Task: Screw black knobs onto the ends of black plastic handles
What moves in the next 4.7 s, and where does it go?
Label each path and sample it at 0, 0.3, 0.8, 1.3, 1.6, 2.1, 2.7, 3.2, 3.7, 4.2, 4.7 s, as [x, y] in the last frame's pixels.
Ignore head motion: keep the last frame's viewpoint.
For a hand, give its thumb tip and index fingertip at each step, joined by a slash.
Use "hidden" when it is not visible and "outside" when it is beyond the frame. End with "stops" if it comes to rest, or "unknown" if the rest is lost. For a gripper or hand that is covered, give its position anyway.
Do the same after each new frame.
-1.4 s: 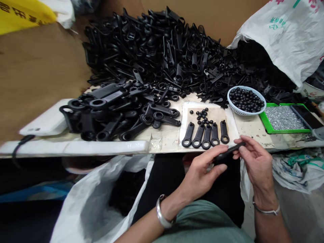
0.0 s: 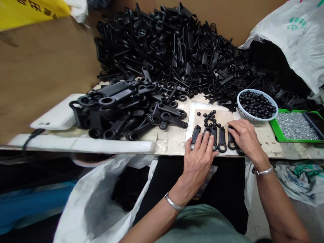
small black knob: [219, 126] [219, 125] [219, 124] [226, 126] [235, 130] [246, 129] [242, 129] [242, 130] [244, 131] [243, 146] [250, 152]
left hand: [216, 150]/[215, 137] [217, 150]/[212, 135] [219, 151]/[220, 141] [224, 153]/[227, 145] [219, 151]/[227, 145] [238, 151]/[244, 150] [238, 152]/[244, 149] [238, 153]/[243, 152] [237, 156]/[245, 154] [243, 150]/[245, 146] [246, 151]/[251, 154]
right hand: [229, 128]/[225, 124] [223, 128]/[218, 127] [220, 123]/[219, 124] [227, 127]/[223, 125] [236, 133]/[234, 127] [244, 130]/[242, 127] [241, 131]/[238, 129] [239, 132]/[238, 129] [240, 132]/[239, 130] [245, 149]/[236, 143] [251, 152]/[248, 147]

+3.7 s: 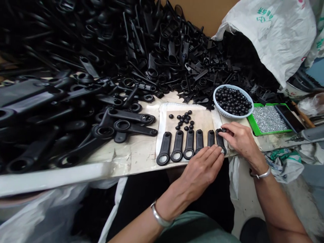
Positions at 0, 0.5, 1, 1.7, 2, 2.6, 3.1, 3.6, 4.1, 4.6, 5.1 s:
small black knob: [223, 130] [221, 150] [228, 157] [220, 128] stops
left hand: [216, 161]/[225, 157] [220, 155]/[223, 150] [224, 157]/[229, 159] [219, 153]/[225, 145] [219, 154]/[225, 145] [216, 156]/[223, 147] [205, 162]/[221, 149] [208, 160]/[216, 150] [208, 158]/[216, 149] [208, 159]/[217, 149] [208, 160]/[223, 148]
right hand: [220, 132]/[218, 130] [224, 151]/[214, 146] [229, 156]/[227, 149] [222, 128]/[217, 126] [220, 129]/[217, 128] [218, 130]/[216, 125] [225, 137]/[218, 136] [242, 137]/[236, 136] [236, 109]/[234, 102] [233, 102]/[230, 98] [230, 98]/[226, 94]

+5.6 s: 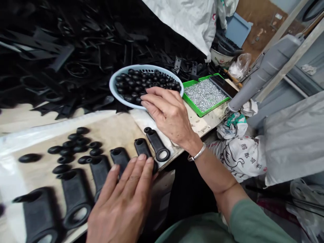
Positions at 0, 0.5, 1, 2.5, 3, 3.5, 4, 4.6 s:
small black knob: [143, 99] [167, 101] [171, 93] [139, 143] [141, 142] [142, 138] hidden hidden
small black knob: hidden hidden hidden hidden hidden hidden [110, 137] [117, 136]
left hand: [149, 183]/[154, 159] [149, 181]/[156, 159] [151, 177]/[156, 159] [153, 177]/[159, 157] [161, 179]/[158, 158] [152, 177]/[158, 157] [138, 188]/[140, 167] [148, 178]/[144, 165]
right hand: [144, 100]/[137, 98] [168, 104]/[160, 103] [172, 94]/[166, 93] [138, 144]/[135, 142] [137, 143]/[144, 143] [152, 109]/[150, 107] [117, 132]/[108, 134] [120, 132]/[113, 135]

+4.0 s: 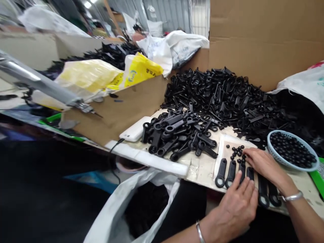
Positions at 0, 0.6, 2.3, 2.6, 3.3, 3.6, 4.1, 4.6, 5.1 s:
small black knob: [244, 156] [246, 158] hidden [269, 177] [260, 171] [255, 169] [253, 169] [252, 167] [255, 165]
left hand: [254, 201]/[258, 189] [257, 201]/[257, 189] [249, 176]/[243, 178] [256, 205]/[253, 192] [253, 199]/[258, 192] [252, 198]/[257, 192] [251, 198]/[258, 191] stops

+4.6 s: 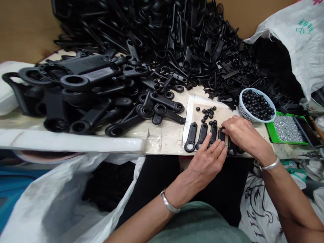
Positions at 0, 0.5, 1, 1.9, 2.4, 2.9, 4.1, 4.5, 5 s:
small black knob: [222, 128] [226, 126] [229, 129] [223, 130] stops
right hand: [225, 129]/[224, 132] [226, 127]/[223, 121] [229, 131]/[226, 126] [225, 130]/[222, 132] [226, 130]/[225, 134] [226, 131]/[225, 134] [226, 130]/[223, 132] [224, 132]/[223, 134] [225, 134]/[220, 124]

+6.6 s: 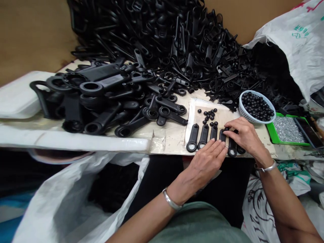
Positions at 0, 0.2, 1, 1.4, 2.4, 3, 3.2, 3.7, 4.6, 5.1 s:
small black knob: [226, 129] [225, 130] [223, 131] [226, 131] [236, 132] [227, 129] stops
right hand: [224, 131]/[224, 129] [224, 132]/[223, 131] [223, 134]/[222, 131] [234, 133]/[231, 124] [235, 136]/[233, 130] [227, 130]/[224, 128] [226, 130]/[223, 128] [226, 130]/[226, 135] [223, 131]/[224, 132] [224, 131]/[224, 131]

